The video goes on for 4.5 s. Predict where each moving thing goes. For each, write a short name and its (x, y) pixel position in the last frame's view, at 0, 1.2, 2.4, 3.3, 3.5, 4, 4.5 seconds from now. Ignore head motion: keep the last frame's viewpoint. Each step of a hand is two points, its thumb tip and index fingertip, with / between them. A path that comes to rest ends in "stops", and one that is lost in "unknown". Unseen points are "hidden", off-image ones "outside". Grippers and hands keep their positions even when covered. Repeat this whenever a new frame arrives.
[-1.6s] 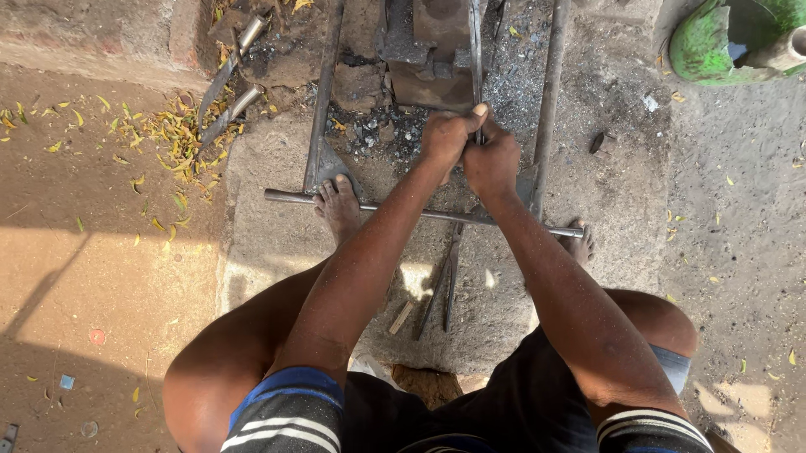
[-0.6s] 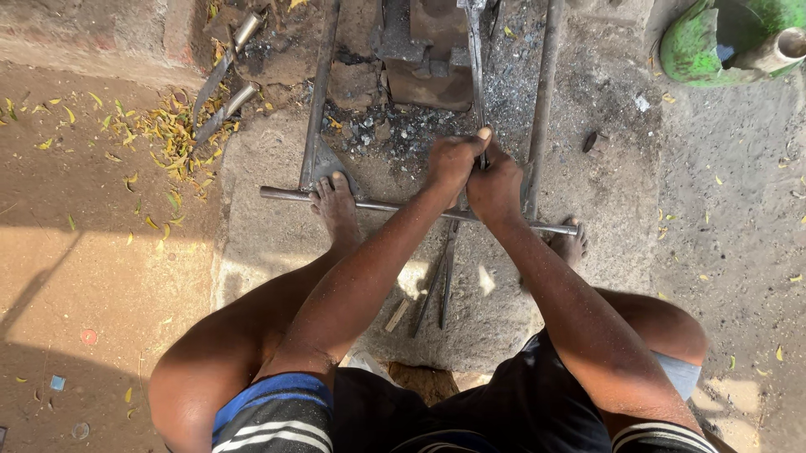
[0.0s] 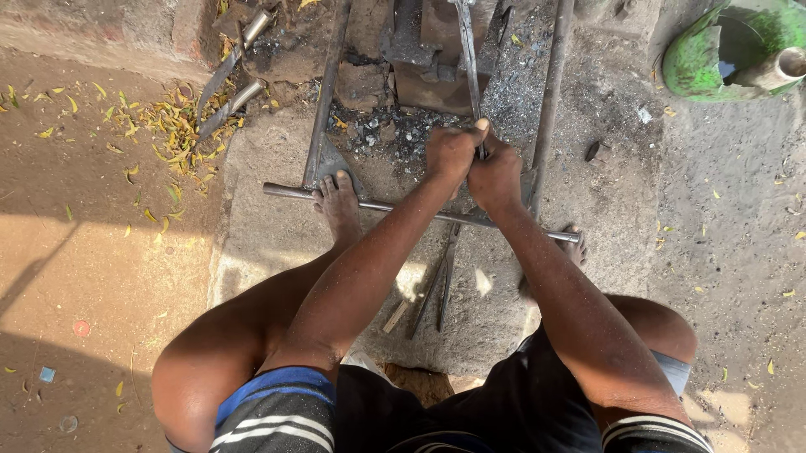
long metal tongs: (471, 65) (458, 67) (460, 65) (486, 65) (498, 63) (510, 54) (483, 44)
left hand: (481, 129)/(481, 141) (476, 126)/(471, 150) (474, 133)/(471, 151) (488, 134)/(482, 160) (501, 128)/(491, 153) (508, 114)/(502, 136) (499, 99)/(495, 117)
right hand: (466, 148)/(472, 138) (461, 145)/(460, 133) (464, 155)/(462, 146) (478, 156)/(479, 142) (486, 152)/(486, 142) (492, 134)/(494, 127) (484, 131)/(482, 117)

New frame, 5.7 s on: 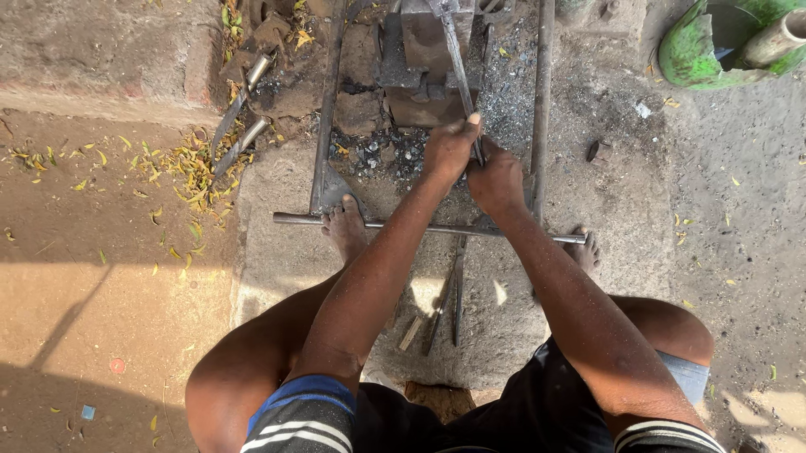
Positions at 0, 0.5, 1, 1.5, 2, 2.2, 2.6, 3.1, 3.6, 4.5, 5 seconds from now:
long metal tongs: (458, 68) (460, 72) (460, 74) (458, 74) (466, 77) (466, 76) (474, 88) (473, 92) (469, 76) (447, 73) (439, 82)
left hand: (479, 121)/(480, 136) (474, 131)/(477, 126) (472, 121)/(474, 119) (473, 120)/(481, 128) (473, 115)/(480, 121) (479, 119)/(487, 126) (487, 132)/(496, 141) (489, 146)/(495, 152) (484, 122)/(486, 138) (469, 114)/(472, 130) (463, 125)/(467, 141)
right hand: (474, 162)/(478, 137) (466, 153)/(473, 128) (468, 147)/(472, 136) (466, 149)/(467, 135) (469, 143)/(472, 125) (470, 143)/(470, 134) (477, 160)/(478, 152) (479, 173)/(479, 167) (474, 144)/(475, 137) (461, 147)/(458, 139) (455, 158)/(450, 152)

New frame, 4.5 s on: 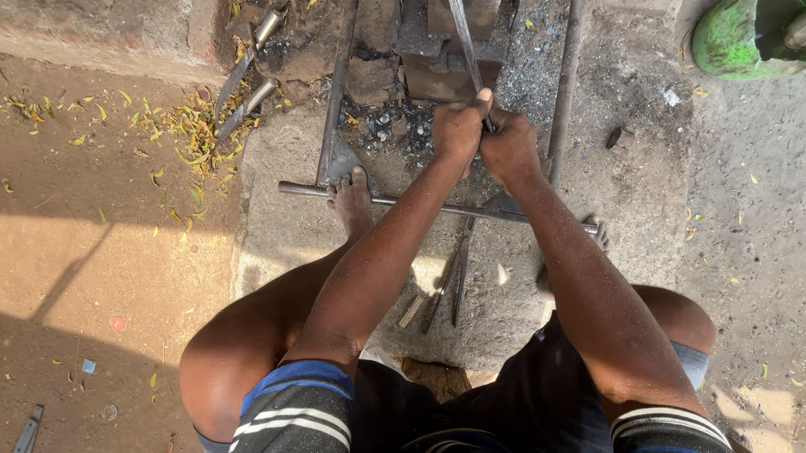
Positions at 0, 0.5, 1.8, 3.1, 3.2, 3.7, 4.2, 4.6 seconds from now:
long metal tongs: (469, 48) (459, 58) (471, 68) (499, 76) (503, 77) (503, 75) (504, 54) (505, 61)
left hand: (488, 95)/(491, 112) (482, 107)/(484, 125) (488, 127)/(490, 147) (504, 136)/(508, 147) (508, 133)/(512, 150) (512, 134)/(515, 149) (514, 96)/(516, 110) (518, 112)/(520, 131)
right hand: (478, 131)/(475, 122) (470, 143)/(465, 135) (475, 156)/(473, 150) (494, 165)/(493, 152) (494, 164)/(493, 153) (502, 164)/(498, 159) (500, 124)/(501, 113) (506, 138)/(504, 131)

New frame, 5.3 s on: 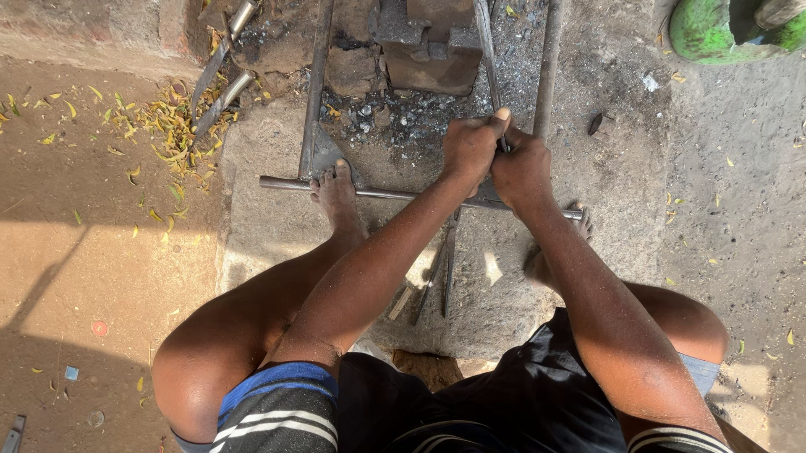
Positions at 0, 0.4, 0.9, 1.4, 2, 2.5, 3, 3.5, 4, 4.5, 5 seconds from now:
long metal tongs: (489, 58) (493, 56) (495, 55) (486, 51) (471, 52) (463, 49) (444, 45) (434, 43) (434, 41) (442, 45) (462, 49)
left hand: (504, 114)/(507, 128) (507, 118)/(509, 132) (513, 112)/(513, 133) (505, 118)/(509, 133) (496, 118)/(500, 132) (487, 114)/(490, 130) (477, 108)/(483, 125) (462, 101)/(469, 119) (462, 100)/(467, 111) (468, 107)/(472, 126) (483, 117)/(486, 130)
right hand: (494, 148)/(492, 133) (497, 150)/(495, 136) (498, 147)/(497, 139) (496, 152)/(490, 138) (488, 153)/(482, 145) (482, 151)/(476, 140) (468, 147)/(464, 145) (462, 143)/(456, 136) (461, 141)/(452, 138) (460, 145)/(455, 141) (474, 152)/(466, 138)

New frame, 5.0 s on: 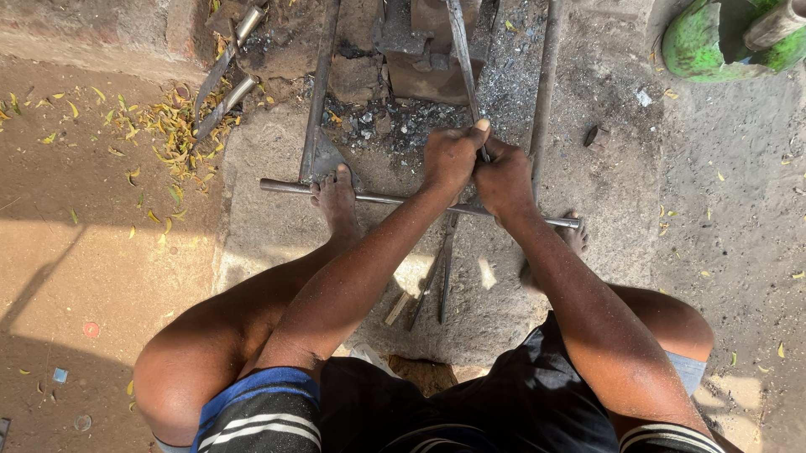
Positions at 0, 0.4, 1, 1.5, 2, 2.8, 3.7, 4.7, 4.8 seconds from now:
long metal tongs: (465, 64) (473, 60) (487, 42) (491, 50) (490, 58) (505, 45) (524, 48) stops
left hand: (484, 129)/(487, 141) (487, 126)/(491, 136) (498, 94)/(496, 118) (502, 106)/(507, 115) (505, 117)/(508, 132) (509, 95)/(512, 106) (522, 90)/(528, 100) (527, 90)/(529, 109) (526, 97)/(531, 108)
right hand: (476, 162)/(468, 149) (480, 154)/(479, 140) (491, 128)/(491, 118) (496, 132)/(496, 131) (496, 153)/(500, 137) (501, 121)/(502, 112) (511, 117)/(512, 114) (515, 123)/(515, 119) (514, 125)/(515, 124)

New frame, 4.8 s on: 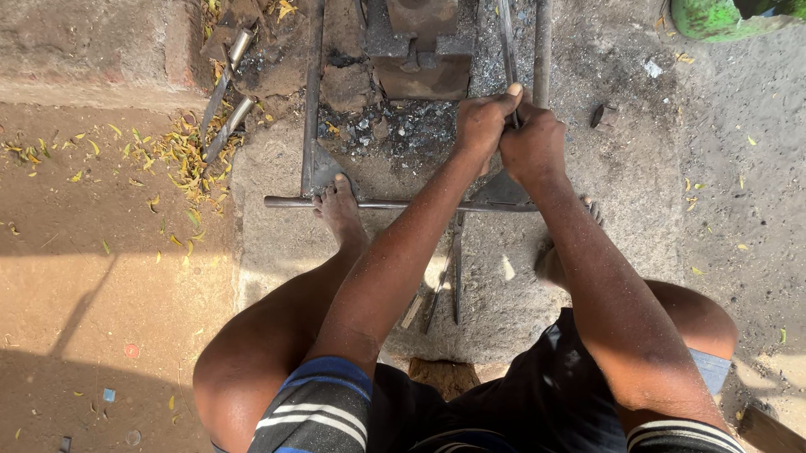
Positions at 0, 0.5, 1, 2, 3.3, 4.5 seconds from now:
long metal tongs: (509, 45) (502, 48) (495, 52) (474, 63) (460, 54) (471, 48)
left hand: (517, 93)/(525, 103) (521, 100)/(527, 111) (522, 110)/(526, 120) (509, 122)/(517, 137) (488, 111)/(493, 119) (482, 91)/(492, 109)
right hand: (507, 124)/(509, 122) (513, 133)/(513, 128) (511, 143)/(510, 134) (507, 159)/(502, 149) (483, 145)/(481, 136) (476, 118)/(474, 111)

